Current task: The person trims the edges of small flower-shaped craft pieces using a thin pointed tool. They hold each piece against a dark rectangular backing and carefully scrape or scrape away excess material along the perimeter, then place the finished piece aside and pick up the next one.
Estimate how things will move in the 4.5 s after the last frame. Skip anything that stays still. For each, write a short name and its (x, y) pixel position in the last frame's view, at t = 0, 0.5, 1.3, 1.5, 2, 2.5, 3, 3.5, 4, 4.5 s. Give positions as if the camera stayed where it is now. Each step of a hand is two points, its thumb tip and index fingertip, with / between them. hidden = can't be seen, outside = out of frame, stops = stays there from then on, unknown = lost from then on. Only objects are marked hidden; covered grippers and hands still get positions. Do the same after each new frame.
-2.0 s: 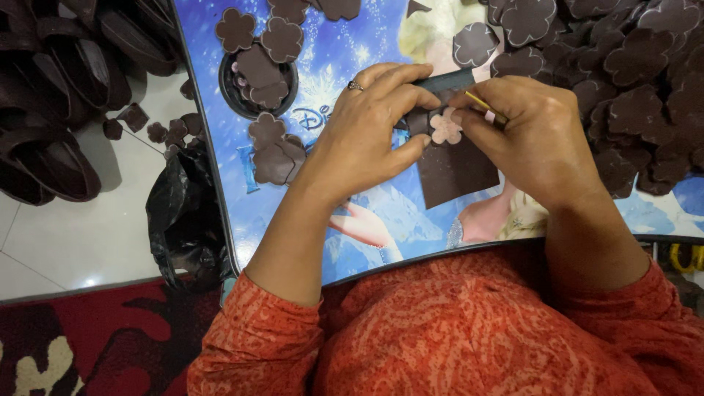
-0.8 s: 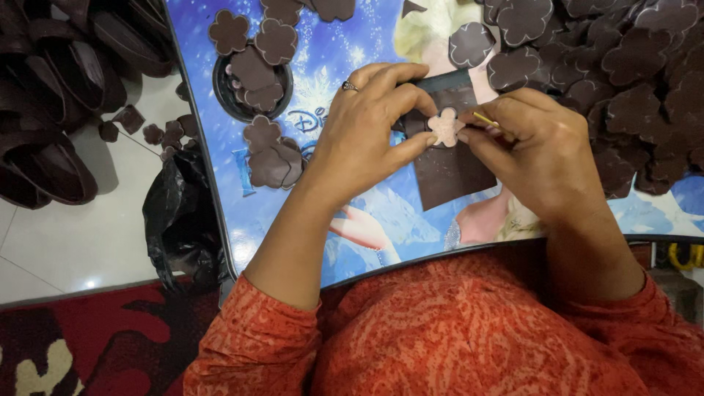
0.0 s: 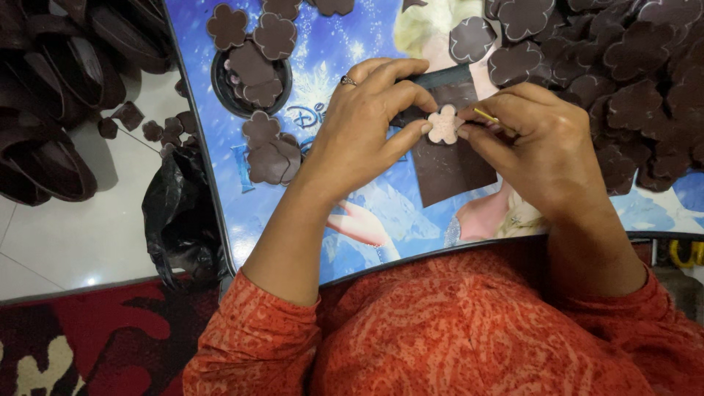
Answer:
thin gold pointed tool: (487, 116) (487, 115) (565, 102) (591, 97) (497, 133) (481, 129) (478, 124) (482, 126) (497, 115) (494, 115)
left hand: (425, 127)/(427, 107) (428, 120)/(426, 107) (436, 137)/(451, 118) (435, 143)/(438, 141) (437, 178)/(438, 134) (436, 181)/(435, 163) (435, 179)/(434, 139) (434, 175)/(434, 146) (431, 174)/(436, 127) (434, 174)/(435, 125)
right hand: (463, 130)/(468, 109) (462, 130)/(469, 110) (516, 89)/(517, 107) (567, 96)/(524, 96) (459, 124)/(455, 129) (450, 122)/(446, 129) (447, 114)/(447, 118) (449, 118)/(447, 126) (459, 106)/(456, 118) (458, 104)/(459, 115)

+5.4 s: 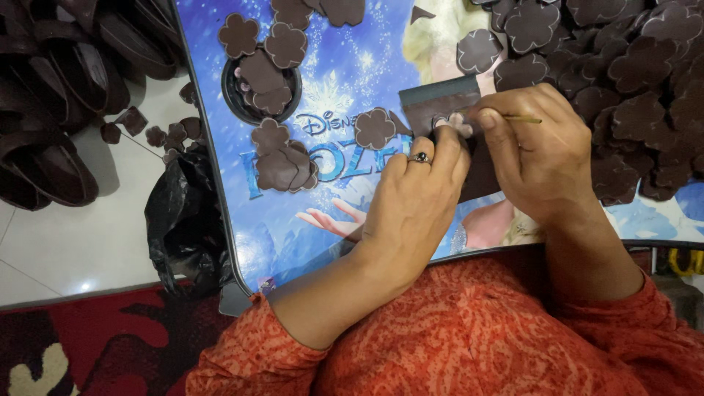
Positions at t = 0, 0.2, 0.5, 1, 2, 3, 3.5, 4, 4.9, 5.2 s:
thin gold pointed tool: (513, 119) (512, 121) (518, 117) (517, 124) (516, 129) (506, 141) (498, 148) (498, 148) (575, 129) (533, 125)
dark brown flower piece: (438, 121) (439, 120) (439, 120) (439, 120) hidden hidden hidden hidden (448, 145) (448, 145)
left hand: (441, 177)/(451, 137) (442, 177)/(452, 130) (441, 172)/(455, 125) (444, 171)/(454, 130) (451, 143)/(455, 130) (451, 136)/(454, 130) (439, 141)/(453, 129) (434, 140)/(452, 129) (442, 120)/(444, 103) (450, 135)/(443, 116)
right hand: (485, 105)/(484, 117) (483, 108)/(479, 114) (487, 102)/(489, 118) (487, 116)/(488, 125) (482, 129)/(493, 138) (473, 143)/(484, 149) (463, 146)/(473, 145) (463, 145)/(467, 144) (543, 119)/(520, 139) (556, 114)/(528, 106)

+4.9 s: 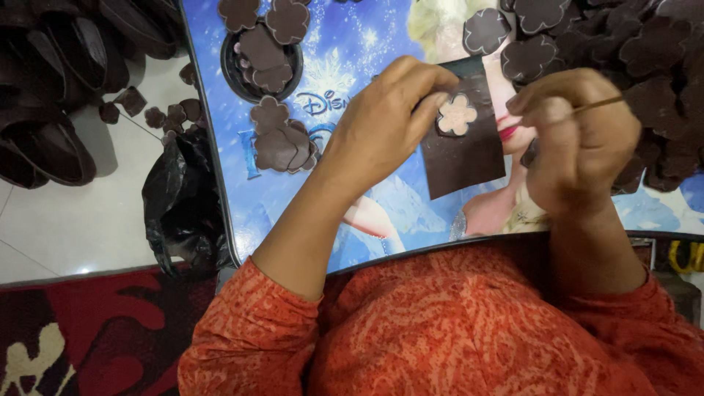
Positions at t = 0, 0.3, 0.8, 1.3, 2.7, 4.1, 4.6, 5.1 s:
pale pink flower template: (456, 114) (457, 112) (436, 65) (403, 31) (519, 79) (463, 113) stops
thin gold pointed tool: (583, 108) (539, 104) (480, 99) hidden hidden (485, 97) (540, 92) (504, 104)
dark brown flower piece: (448, 126) (448, 126) (459, 109) (584, 59) hidden hidden hidden hidden
dark brown flower piece: (383, 98) (383, 98) (383, 98) (383, 98) hidden (449, 106) (448, 106) (458, 102)
left hand: (446, 99)/(449, 82) (454, 115)/(447, 95) (425, 62)/(417, 53) (384, 33)/(377, 23) (448, 112)/(453, 100) (437, 114)/(448, 89) (452, 114)/(451, 92) (451, 115)/(451, 90)
right hand: (550, 97)/(526, 120) (564, 94)/(535, 85) (459, 129)/(470, 77) (629, 54)/(638, 43) (538, 71)/(541, 67) (471, 103)/(474, 81) (508, 94)/(518, 77) (479, 127)/(494, 93)

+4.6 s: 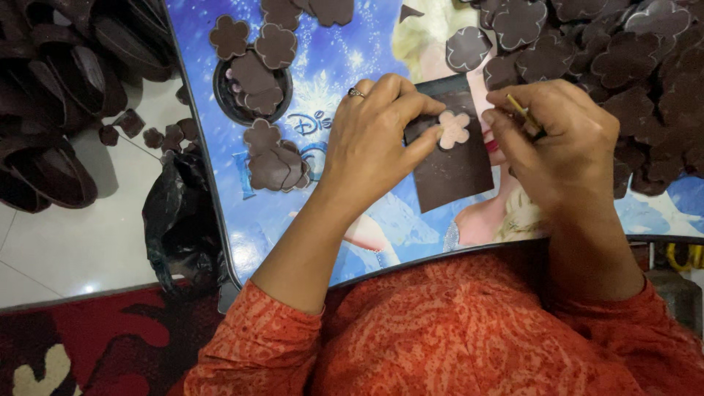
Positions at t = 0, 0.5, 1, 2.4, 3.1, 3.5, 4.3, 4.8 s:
thin gold pointed tool: (519, 109) (486, 120) (488, 121) (487, 120) (499, 135) (482, 140) (488, 131) (492, 118)
left hand: (437, 131)/(434, 110) (436, 132)/(434, 109) (433, 138)/(434, 108) (439, 134)/(453, 120) (440, 173)/(443, 149) (435, 178)/(434, 168) (436, 174)/(440, 147) (436, 170)/(443, 130)
right hand: (489, 111)/(497, 95) (464, 143)/(476, 109) (465, 142)/(474, 110) (468, 140)/(478, 109) (469, 129)/(467, 134) (453, 136)/(454, 136) (456, 120)/(458, 127) (463, 110)/(468, 118)

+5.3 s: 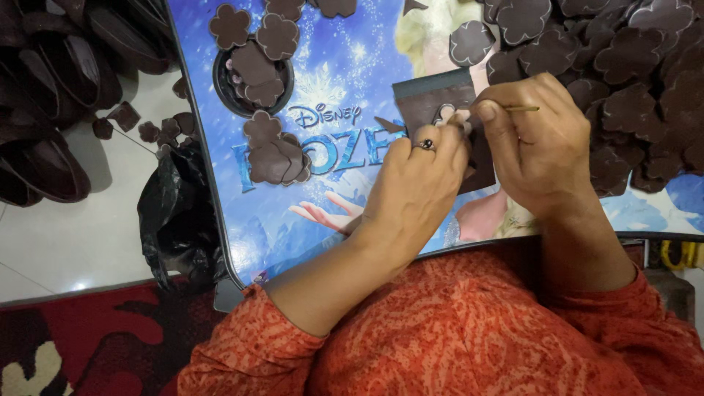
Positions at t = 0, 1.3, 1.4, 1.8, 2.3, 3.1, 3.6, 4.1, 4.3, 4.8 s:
thin gold pointed tool: (512, 108) (526, 107) (528, 107) (527, 114) (525, 110) (521, 116) (522, 115) (525, 123) (516, 127) (522, 129)
left hand: (451, 162)/(455, 115) (458, 163)/(461, 106) (458, 164)/(460, 108) (456, 159)/(459, 109) (451, 155)/(460, 109) (454, 154)/(459, 111) (442, 152)/(458, 110) (448, 134)/(456, 117) stops
right hand: (483, 96)/(486, 109) (503, 97)/(504, 112) (505, 99)/(503, 113) (497, 105)/(500, 119) (499, 101)/(503, 116) (491, 107)/(497, 122) (495, 108)/(499, 122) (493, 115)/(496, 131) (482, 123)/(492, 132) (487, 124)/(492, 132)

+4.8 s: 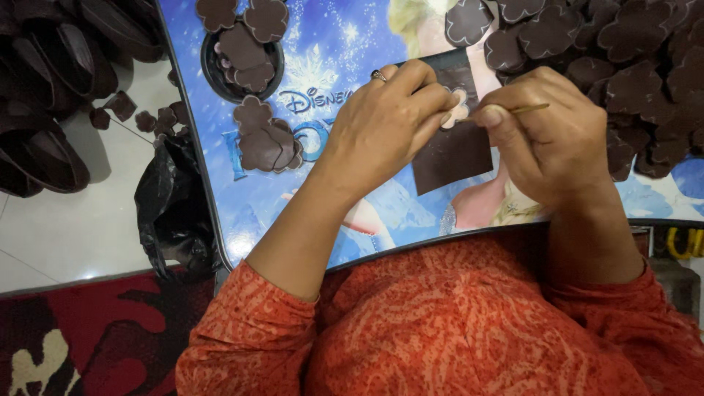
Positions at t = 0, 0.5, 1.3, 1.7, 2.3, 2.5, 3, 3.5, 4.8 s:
pale pink flower template: (455, 109) (453, 109) (449, 109) (448, 109) (450, 108) (450, 104) (417, 57) (433, 74) (468, 141)
thin gold pointed tool: (517, 109) (499, 121) (491, 126) (488, 123) (555, 110) (623, 77) (473, 87) hidden (479, 153)
dark brown flower piece: hidden hidden (440, 122) (440, 122) (441, 122) (438, 110) (445, 101) (521, 95) hidden
left hand: (445, 115)/(448, 102) (445, 113)/(447, 100) (432, 113)/(446, 99) (431, 113)/(446, 98) (439, 109)/(449, 87) (452, 134)/(444, 79) (416, 59)/(410, 48) (433, 74)/(431, 59) (314, 164)/(239, 108)
right hand: (481, 104)/(486, 114) (466, 120)/(474, 126) (455, 120)/(462, 119) (452, 119)/(459, 114) (524, 94)/(506, 109) (595, 85)/(554, 92) (452, 118)/(468, 75) (539, 110)/(559, 80) (482, 150)/(479, 130)

